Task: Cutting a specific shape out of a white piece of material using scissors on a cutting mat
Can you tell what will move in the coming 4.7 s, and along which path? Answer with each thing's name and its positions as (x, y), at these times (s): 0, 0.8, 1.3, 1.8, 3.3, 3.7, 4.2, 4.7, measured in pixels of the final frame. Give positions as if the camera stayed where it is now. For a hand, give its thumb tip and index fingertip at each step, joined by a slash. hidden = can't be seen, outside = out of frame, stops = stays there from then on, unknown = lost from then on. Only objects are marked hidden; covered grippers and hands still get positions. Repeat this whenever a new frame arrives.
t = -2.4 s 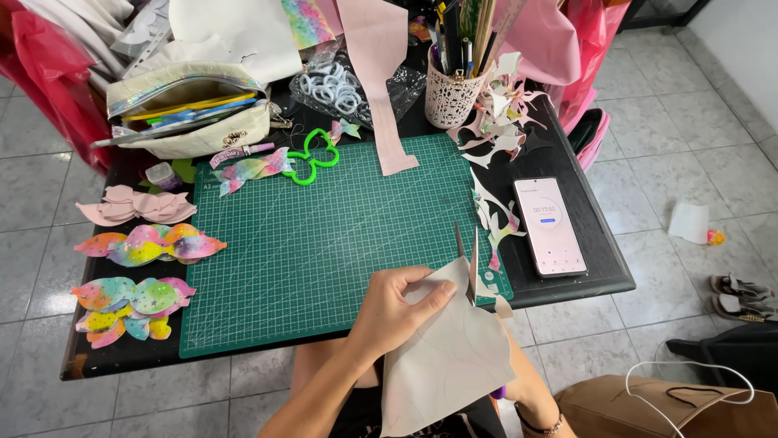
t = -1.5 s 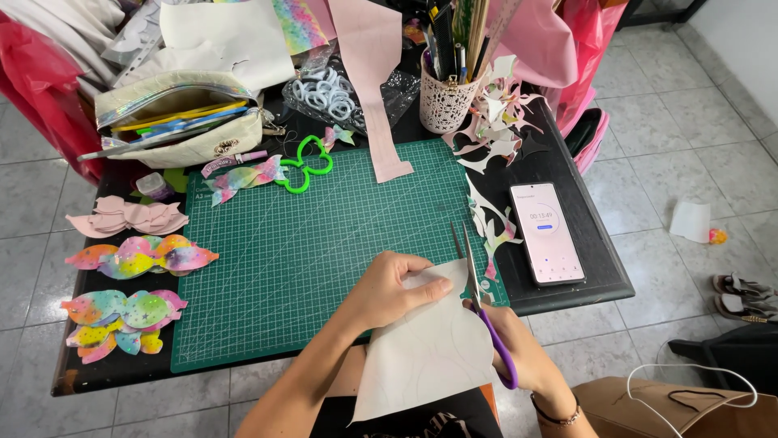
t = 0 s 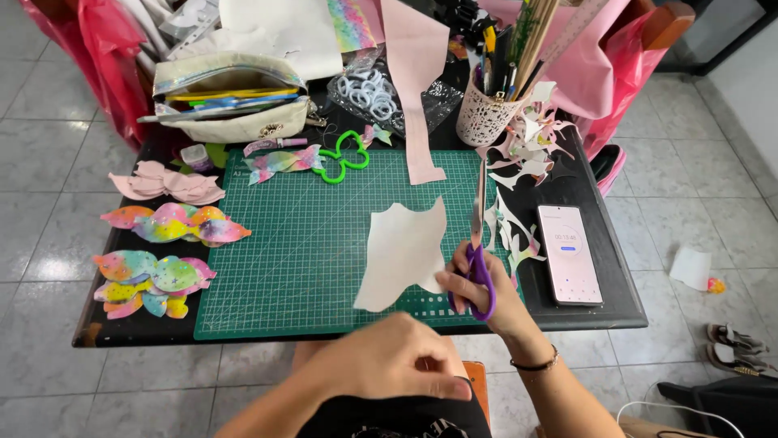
white sheet of material: (401, 253) (378, 257) (383, 261) (387, 264) (397, 264) (398, 267) stops
purple-handled scissors: (477, 247) (457, 362) (444, 347) (447, 347) stops
left hand: (467, 370)/(436, 367) (404, 292)/(408, 289) (410, 297)/(411, 290) (414, 297)/(415, 297) (427, 308)/(427, 287) (431, 313)/(429, 303) (421, 296)/(415, 292) (422, 303)/(413, 284)
right hand: (437, 279)/(465, 273) (461, 401)/(456, 398) (438, 388)/(448, 379) (438, 386)/(458, 382) (453, 386)/(451, 381) stops

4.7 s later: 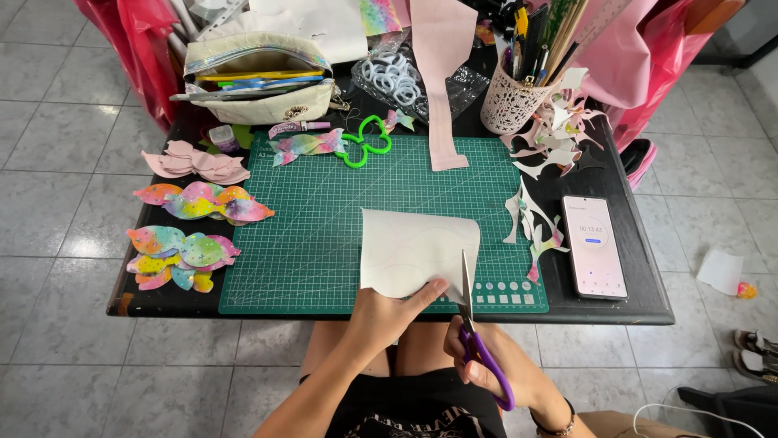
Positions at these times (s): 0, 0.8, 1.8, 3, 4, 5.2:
white sheet of material: (418, 253) (418, 258) (422, 260) (424, 278) (421, 269) (424, 277)
purple-handled scissors: (469, 326) (468, 327) (485, 335) (475, 322) (484, 326) (486, 325)
left hand: (440, 285)/(431, 267) (441, 290)/(431, 287) (443, 296)/(441, 275) (452, 297)/(454, 315) (448, 302)/(437, 286) (450, 307)/(439, 294)
right hand: (467, 367)/(471, 363) (463, 364)/(460, 365) (474, 375)/(502, 369) (465, 356)/(443, 344) (480, 359)/(468, 357) (478, 356)/(476, 360)

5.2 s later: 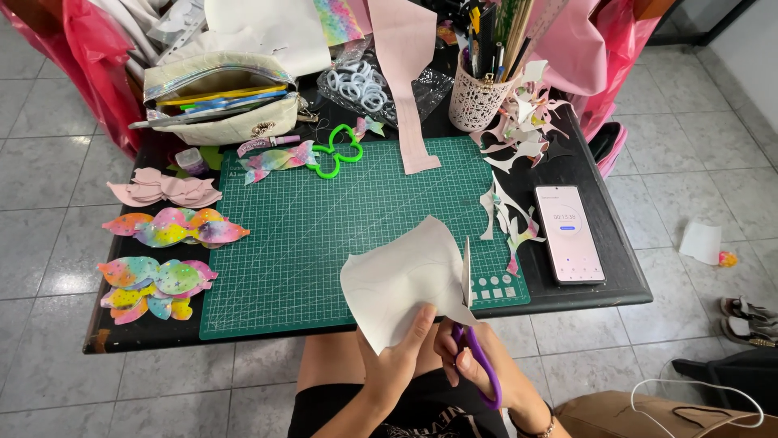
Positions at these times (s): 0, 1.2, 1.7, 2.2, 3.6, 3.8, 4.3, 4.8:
white sheet of material: (404, 281) (442, 240) (333, 244) (397, 265) (398, 275) (399, 282) (400, 286) (403, 292)
purple-handled scissors: (467, 324) (509, 266) (499, 249) (475, 261) (397, 365) (389, 362) stops
left hand: (431, 309)/(420, 297) (469, 265)/(456, 257) (349, 261)/(325, 233) (393, 273)/(377, 293) (365, 311)/(364, 328) (366, 319)/(369, 331) (366, 324)/(367, 337) (367, 326)/(363, 347)
right hand: (459, 357)/(462, 360) (487, 272)/(489, 301) (478, 264)/(497, 270) (444, 283)/(460, 288) (390, 399)/(399, 408) (381, 395)/(391, 400) stops

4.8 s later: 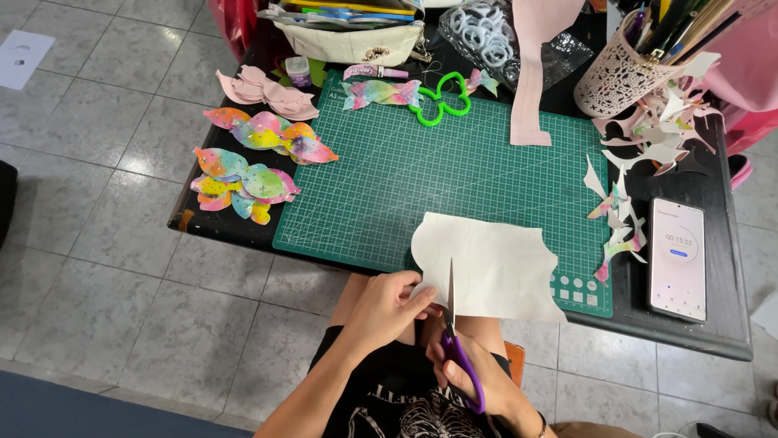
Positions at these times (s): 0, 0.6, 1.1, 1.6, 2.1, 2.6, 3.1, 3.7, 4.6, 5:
white sheet of material: (487, 266) (485, 273) (489, 282) (489, 285) (489, 284) (498, 285) (499, 286) (499, 284) stops
purple-handled scissors: (451, 332) (456, 338) (457, 336) (464, 340) (477, 356) (478, 339) (484, 341) (488, 340) (489, 331) (492, 333)
left hand: (441, 289)/(429, 307) (438, 294)/(441, 301) (440, 300)/(441, 316) (441, 304)/(442, 316) (438, 300)/(438, 318) (450, 311)/(454, 328) (457, 314)/(462, 333) (458, 314)/(459, 335) (452, 313)/(460, 324) (453, 314)/(460, 328)
right hand: (444, 365)/(443, 367) (445, 365)/(458, 384) (452, 368)/(457, 378) (457, 370)/(468, 379) (478, 391)/(484, 406) (478, 365)/(495, 380) (489, 374)/(498, 379) (492, 374)/(512, 375) (495, 371)/(521, 355) (496, 375)/(525, 357)

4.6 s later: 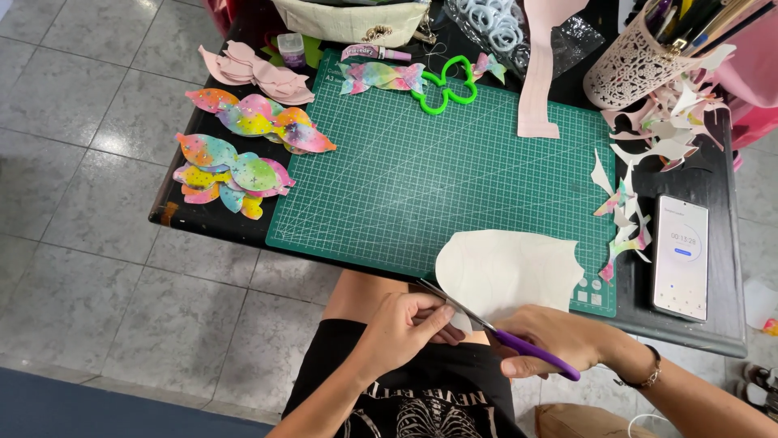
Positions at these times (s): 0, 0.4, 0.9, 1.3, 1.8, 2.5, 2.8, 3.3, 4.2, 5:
purple-handled scissors: (494, 330) (496, 331) (494, 330) (492, 330) (469, 346) (467, 349) (464, 357) (465, 322) (463, 352) (465, 355)
left hand: (457, 312)/(464, 323) (458, 313)/(464, 327) (457, 313)/(462, 326) (446, 307)/(449, 311) (454, 315)/(456, 325) (422, 305)/(425, 296) (538, 268)/(517, 184) (520, 383)/(518, 385) (451, 311)/(453, 317) (450, 307)/(451, 301)
right hand: (501, 372)/(525, 354) (501, 375)/(529, 355) (499, 375)/(527, 358) (496, 373)/(525, 360) (465, 379)/(466, 386) (458, 382)/(462, 387) (457, 382)/(462, 394) (457, 378)/(456, 383) (448, 380)/(463, 390) (448, 383)/(465, 394)

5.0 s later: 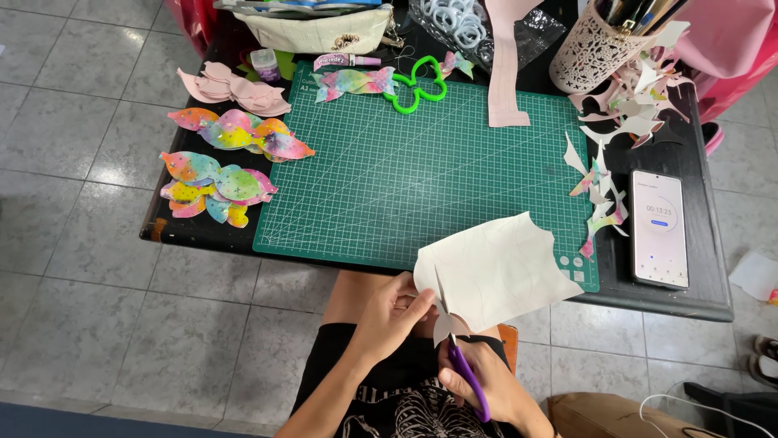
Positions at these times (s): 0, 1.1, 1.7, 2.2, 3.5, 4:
white sheet of material: (491, 273) (499, 268) (499, 272) (496, 277) (489, 286) (492, 289)
left hand: (435, 297)/(438, 293) (447, 299)/(456, 282) (445, 301)/(455, 297) (439, 298)/(448, 304) (431, 289)/(418, 314) (436, 291)/(420, 318)
right hand: (436, 370)/(457, 382) (450, 365)/(440, 373) (454, 365)/(445, 369) (444, 364)/(452, 385) (459, 371)/(451, 391) (451, 356)/(444, 374)

